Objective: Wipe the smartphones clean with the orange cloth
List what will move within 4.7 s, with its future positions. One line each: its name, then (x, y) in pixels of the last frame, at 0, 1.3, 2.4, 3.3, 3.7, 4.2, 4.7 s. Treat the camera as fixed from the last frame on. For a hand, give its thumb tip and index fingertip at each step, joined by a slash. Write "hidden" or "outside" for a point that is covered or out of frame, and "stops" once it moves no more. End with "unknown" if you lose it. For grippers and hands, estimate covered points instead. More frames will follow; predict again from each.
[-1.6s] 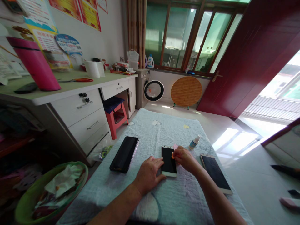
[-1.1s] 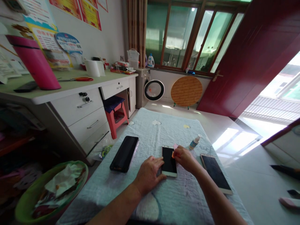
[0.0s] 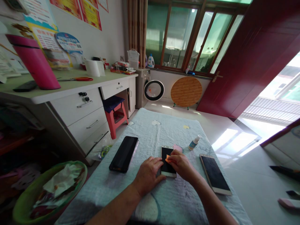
orange cloth: (168, 159) (173, 165) (174, 155) (175, 154) (176, 166) (176, 168) (174, 148)
right hand: (168, 160)/(167, 164) (176, 165)/(172, 171) (176, 155)/(175, 159) (177, 155)/(173, 156) (178, 166)/(175, 169) (177, 169)/(174, 171) (174, 148)/(171, 149)

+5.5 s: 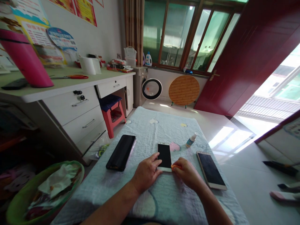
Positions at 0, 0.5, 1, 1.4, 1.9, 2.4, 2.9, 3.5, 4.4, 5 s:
orange cloth: (174, 167) (174, 145) (173, 156) (174, 171) (174, 146) (173, 163) (175, 154) (169, 142) (168, 143) (162, 142)
right hand: (175, 168)/(173, 171) (173, 145)/(171, 146) (174, 157)/(170, 159) (175, 173)/(172, 177) (175, 146)/(173, 148) (174, 164)/(171, 167) (175, 154)/(173, 158) (170, 142)/(167, 143) (170, 142)/(167, 144) (164, 141)/(161, 143)

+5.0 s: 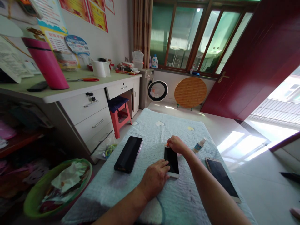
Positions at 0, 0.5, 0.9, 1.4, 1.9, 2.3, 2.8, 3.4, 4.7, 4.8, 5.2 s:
orange cloth: (168, 146) (175, 146) (165, 145) (176, 146) (178, 150) (179, 166) (176, 172) (167, 147) (164, 147) (163, 146) (162, 159)
left hand: (167, 176)/(171, 169) (168, 176)/(172, 170) (167, 176)/(171, 170) (168, 175)/(172, 170) (168, 175)/(172, 169) (167, 175)/(172, 170) (168, 173)/(171, 169) (168, 183)/(173, 177) (169, 184)/(174, 175) stops
right hand: (170, 144)/(167, 146) (177, 146)/(174, 147) (167, 143)/(165, 145) (178, 146)/(174, 147) (179, 150)/(177, 153) (181, 165)/(178, 171) (178, 172)/(175, 177) (170, 146)/(167, 149) (166, 146)/(164, 149) (165, 146)/(164, 150) (165, 161)/(163, 166)

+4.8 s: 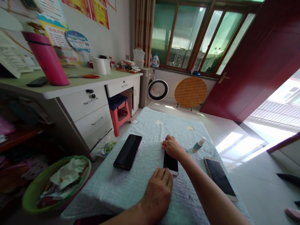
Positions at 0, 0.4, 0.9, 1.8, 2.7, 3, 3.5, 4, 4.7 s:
orange cloth: (163, 144) (161, 158) (161, 155) (161, 154) (162, 143) (166, 143) (170, 162) (176, 166) (173, 172)
left hand: (167, 183)/(172, 173) (167, 183)/(173, 175) (166, 184)/(173, 175) (165, 182)/(172, 175) (165, 183)/(172, 174) (169, 180)/(173, 176) (168, 173)/(173, 174) (165, 161)/(171, 158) (166, 163)/(170, 156)
right hand: (165, 145)/(163, 149) (164, 159)/(162, 164) (163, 154)/(161, 159) (164, 154)/(161, 159) (164, 144)/(162, 147) (170, 144)/(164, 145) (173, 167)/(168, 170) (180, 171)/(175, 171) (178, 176)/(175, 174)

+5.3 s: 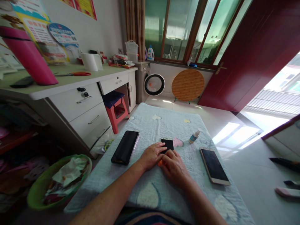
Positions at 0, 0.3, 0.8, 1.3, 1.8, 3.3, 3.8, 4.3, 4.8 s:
orange cloth: (161, 163) (166, 164) (167, 163) (162, 163) (172, 164) (174, 165) (163, 163) (171, 165) (183, 159)
right hand: (161, 164)/(162, 165) (170, 164)/(169, 166) (169, 164)/(170, 165) (164, 162)/(162, 163) (175, 165)/(174, 166) (177, 165)/(176, 166) (165, 163)/(164, 164) (176, 166)/(172, 166) (180, 161)/(180, 160)

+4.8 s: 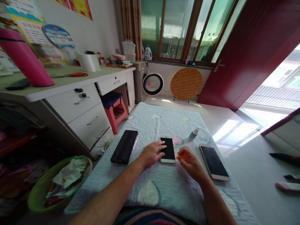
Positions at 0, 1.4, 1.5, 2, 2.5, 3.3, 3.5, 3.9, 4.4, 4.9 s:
orange cloth: (183, 157) (170, 156) (171, 157) (167, 150) (164, 139) (164, 136) (162, 136) (164, 150) (179, 158) (182, 159)
left hand: (164, 155)/(167, 148) (164, 154)/(164, 147) (166, 164)/(164, 147) (167, 165)/(165, 148) (166, 165)/(165, 158) (164, 162)/(161, 164) (164, 162)/(161, 164) (163, 162)/(163, 163) (162, 162)/(163, 163) (166, 165)/(164, 159)
right hand: (180, 158)/(180, 158) (172, 158)/(170, 146) (172, 158)/(171, 148) (167, 148)/(167, 150) (164, 139)/(163, 144) (167, 136)/(163, 138) (164, 136)/(161, 138) (167, 151)/(163, 155) (181, 161)/(176, 156) (179, 156)/(177, 151)

